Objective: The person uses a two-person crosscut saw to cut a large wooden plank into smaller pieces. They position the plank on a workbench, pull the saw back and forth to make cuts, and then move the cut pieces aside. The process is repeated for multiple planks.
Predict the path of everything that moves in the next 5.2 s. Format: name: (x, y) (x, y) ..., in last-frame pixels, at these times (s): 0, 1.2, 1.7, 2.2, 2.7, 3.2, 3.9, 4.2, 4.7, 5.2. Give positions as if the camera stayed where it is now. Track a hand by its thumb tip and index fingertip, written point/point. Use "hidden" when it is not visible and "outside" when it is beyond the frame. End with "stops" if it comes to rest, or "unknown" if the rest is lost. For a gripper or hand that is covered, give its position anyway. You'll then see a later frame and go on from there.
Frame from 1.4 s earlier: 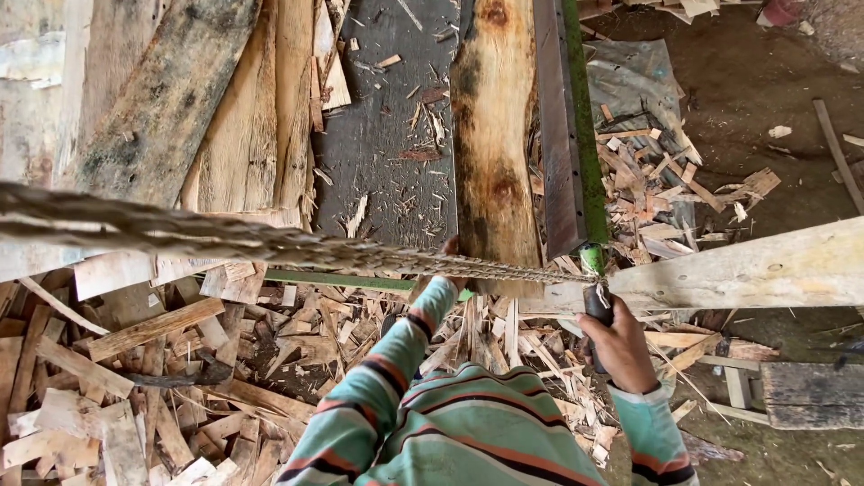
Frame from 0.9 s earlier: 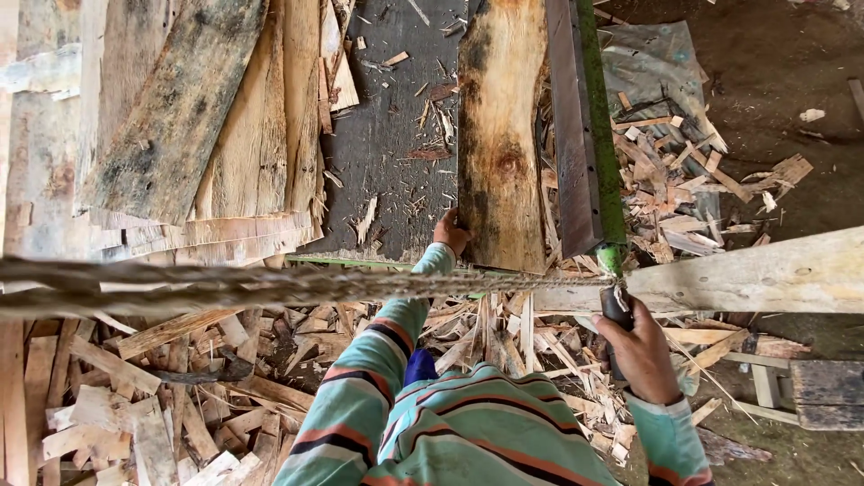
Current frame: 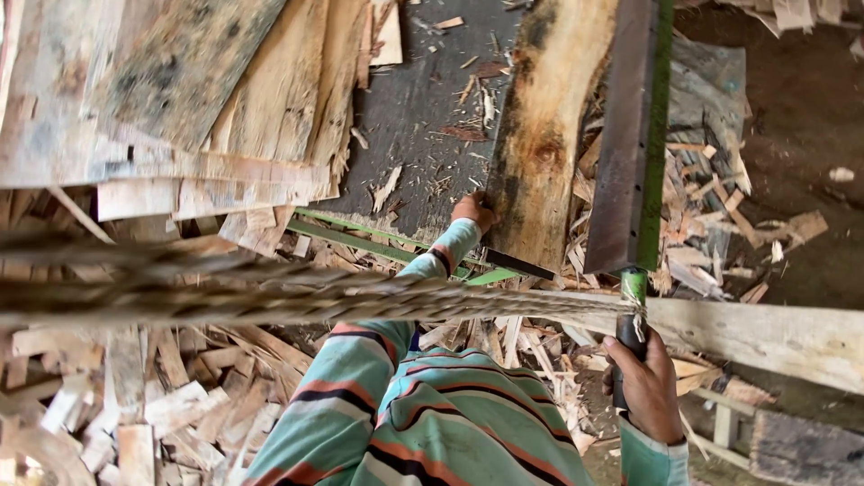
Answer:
green lever cutter blade with black handle: (632, 162) (632, 142) (635, 154) (618, 165) (588, 164) (619, 143) (632, 157) stops
pale wood sheet with reddish knots: (551, 121) (553, 108) (557, 103) (548, 112) (546, 125) (533, 125) (519, 156) (518, 157) (442, 124) (432, 122)
left hand: (496, 215)/(487, 195) (490, 204)/(483, 193) (496, 208)/(485, 196) (496, 209)/(479, 196) (491, 207)/(481, 199) (469, 231)/(467, 219) (450, 270)/(452, 259) (449, 262)/(450, 259) (327, 231)/(320, 224) (374, 239)/(389, 236)
right hand: (609, 340)/(615, 332) (609, 342)/(616, 332) (607, 341)/(617, 330) (602, 340)/(619, 322) (538, 333)/(559, 325) (587, 337)/(611, 335) (546, 301)/(536, 300) (532, 312)/(528, 310) (546, 382)/(557, 383) (532, 346)/(525, 340)

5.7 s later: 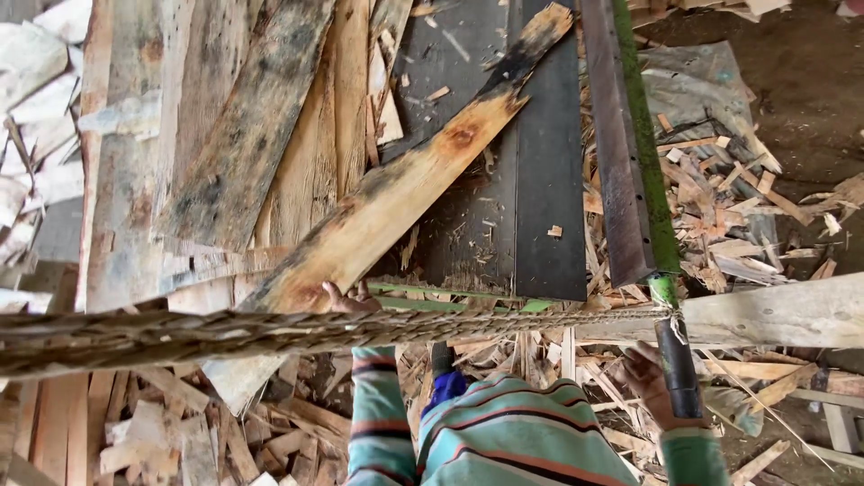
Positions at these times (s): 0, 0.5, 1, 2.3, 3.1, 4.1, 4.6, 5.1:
green lever cutter blade with black handle: (629, 162) (648, 172) (623, 202) (644, 173) (623, 173) (620, 170) (614, 179) (617, 184)
pale wood sheet with reddish knots: (385, 209) (304, 212) (361, 185) (349, 151) (517, 197) (546, 154) stops
left hand: (348, 306)/(373, 298) (245, 285)/(231, 275) (273, 199)/(276, 208) (285, 135)/(274, 128) (500, 351)/(486, 320) (528, 260)/(510, 228) (534, 252)/(511, 220) (528, 249)/(508, 220)
right hand: (655, 355)/(633, 344) (664, 359)/(672, 354) (636, 363)/(650, 344) (663, 357)/(671, 363) (636, 360)/(648, 337) (635, 353)/(656, 324) (630, 345)/(647, 326) (628, 345)/(646, 327)

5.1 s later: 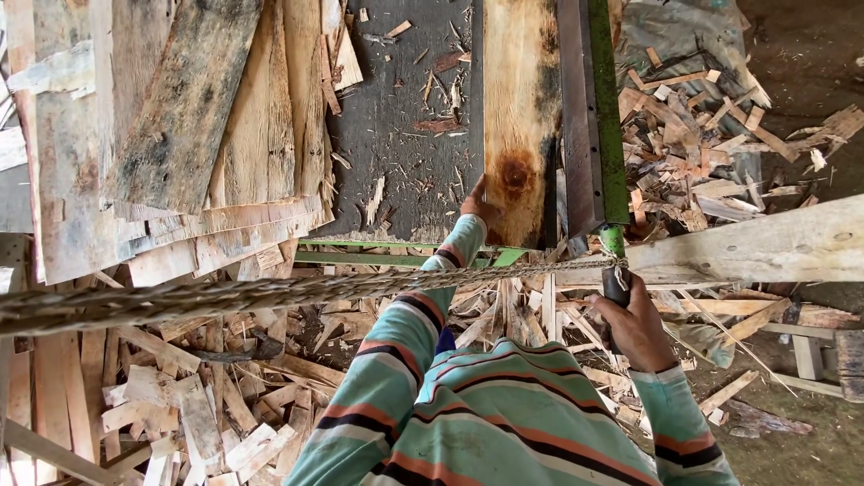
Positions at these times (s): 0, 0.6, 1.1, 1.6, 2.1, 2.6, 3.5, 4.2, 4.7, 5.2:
green lever cutter blade with black handle: (591, 128) (596, 129) (605, 135) (593, 128) (589, 110) (579, 57) hidden (629, 78) stops
pale wood sheet with reddish knots: (521, 101) (517, 99) (516, 102) (518, 108) (510, 125) (338, 179) outside outside hidden hidden
grey mold-stained wood sheet: (182, 94) (182, 94) (182, 94) (182, 94) (182, 94) (182, 94) (182, 94) (182, 94) (139, 101) (156, 91)
left hand: (506, 204)/(486, 174) (502, 196)/(483, 166) (497, 204)/(478, 170) (493, 214)/(477, 184) (479, 244)/(477, 224) (395, 292)/(391, 277) (94, 415)/(104, 403) (254, 296)/(234, 286) (220, 221)/(176, 236) (222, 209)/(182, 221)
right hand: (593, 294)/(613, 276) (603, 293)/(619, 276) (610, 295)/(621, 286) (602, 307)/(614, 303) (595, 295)/(605, 298) (607, 303)/(640, 273) (428, 370)/(433, 354) (427, 366)/(429, 360) (426, 355)/(427, 348) (414, 350)/(418, 342)

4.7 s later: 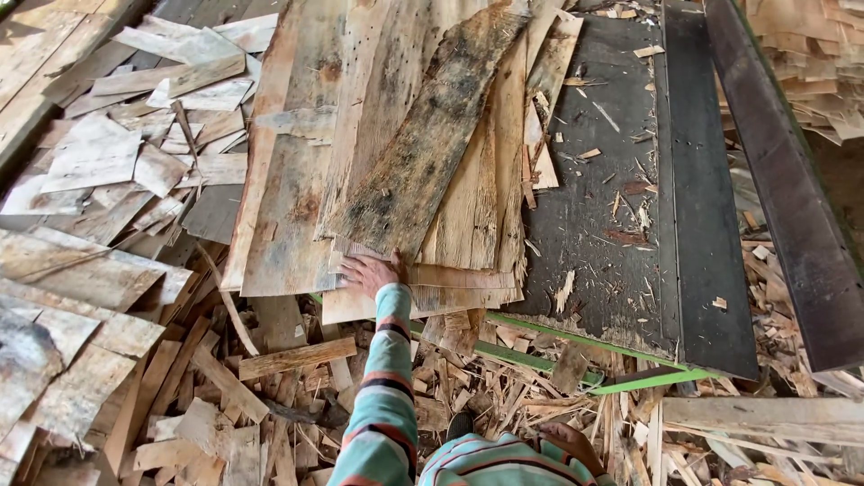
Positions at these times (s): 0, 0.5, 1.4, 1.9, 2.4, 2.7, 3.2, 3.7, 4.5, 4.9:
green lever cutter blade with black handle: (783, 189) (783, 189) (783, 189) (783, 189) (783, 189) (783, 189) (783, 189) (783, 189) (792, 232) (799, 234)
grey mold-stained wood sheet: (429, 135) (433, 133) (529, 223) (632, 240) (752, 301) (734, 298) (688, 244) (738, 273) (719, 231) (710, 224)
left hand: (394, 249)/(348, 254) (394, 240)/(350, 242) (509, 379)/(513, 377) (583, 439)/(592, 439) (621, 425)/(631, 419) (654, 441)/(638, 418) (648, 436)/(632, 421) (651, 426)/(647, 415) (672, 358)/(644, 346) (671, 337)/(642, 318)
right hand: (546, 430)/(540, 424) (536, 421)/(533, 414) (594, 351)/(573, 347) (655, 412)/(663, 378) (738, 445)/(744, 421) (729, 448)/(745, 423) (778, 452)/(776, 429) (771, 451)/(763, 441) outside outside

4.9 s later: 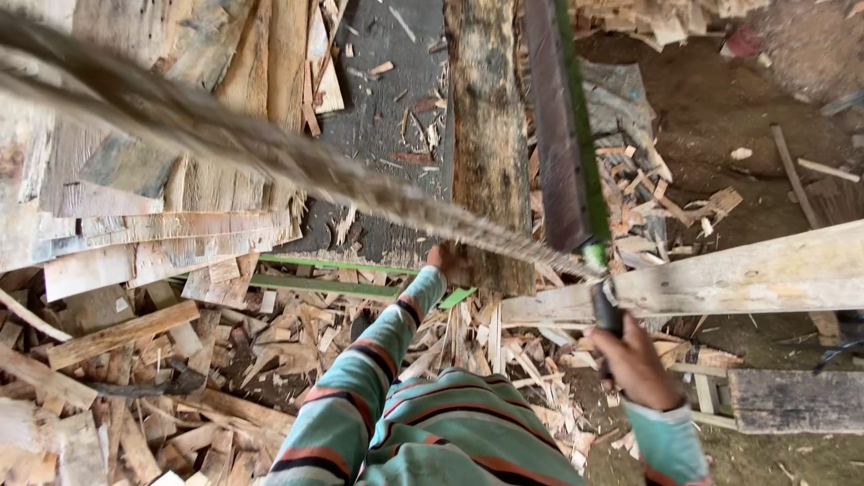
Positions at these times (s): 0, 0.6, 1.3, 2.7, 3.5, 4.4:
green lever cutter blade with black handle: (566, 142) (564, 167) (548, 152) (560, 159) (558, 154) (571, 162)
grey mold-stained wood sheet: (489, 142) (485, 160) (465, 141) (488, 167) (486, 154) (491, 149)
left hand: (473, 255)/(455, 242) (472, 257)/(462, 246) (449, 281)/(441, 268) (439, 302)/(427, 274) (451, 261)/(445, 253) (462, 253)/(446, 222)
right hand: (586, 331)/(597, 319) (592, 343)/(598, 331) (564, 347)/(578, 348) (571, 337)/(583, 340) (574, 337)/(587, 317) (586, 338)/(594, 310)

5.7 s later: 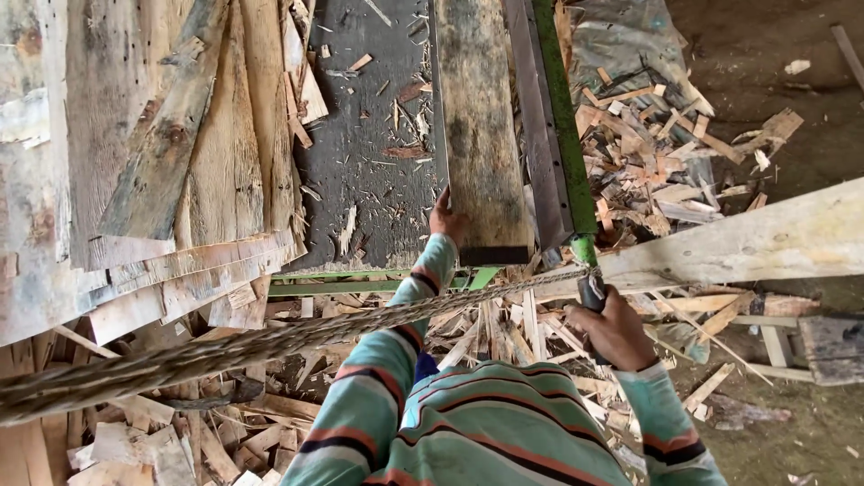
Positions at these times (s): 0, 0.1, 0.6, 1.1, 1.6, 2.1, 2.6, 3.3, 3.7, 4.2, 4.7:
green lever cutter blade with black handle: (551, 135) (553, 138) (526, 148) (549, 155) (559, 156) (540, 171) (559, 144) (541, 145) (548, 150) (552, 162) (559, 160)
grey mold-stained wood sheet: (481, 115) (477, 117) (475, 112) (469, 148) (474, 139) (470, 148) (420, 185) (376, 219) (268, 281) (236, 207) (255, 189)
left hand: (467, 213)/(449, 183) (465, 204)/(447, 175) (461, 185)/(447, 166) (458, 235)/(446, 211) (468, 209)/(454, 188) (453, 230)/(443, 211) (351, 336)/(346, 317) (318, 337)/(328, 322) (169, 337)/(165, 318) (78, 241)/(94, 230) (113, 202)/(127, 199)
right hand: (571, 317)/(581, 303) (572, 319)/(584, 302) (539, 311)/(554, 298) (566, 320)/(580, 309) (578, 314)/(603, 301) (552, 328)/(569, 317) (580, 322)/(605, 305) (573, 315)/(592, 314) (580, 313)/(601, 313) (580, 336)/(597, 327) (594, 351)/(611, 326)

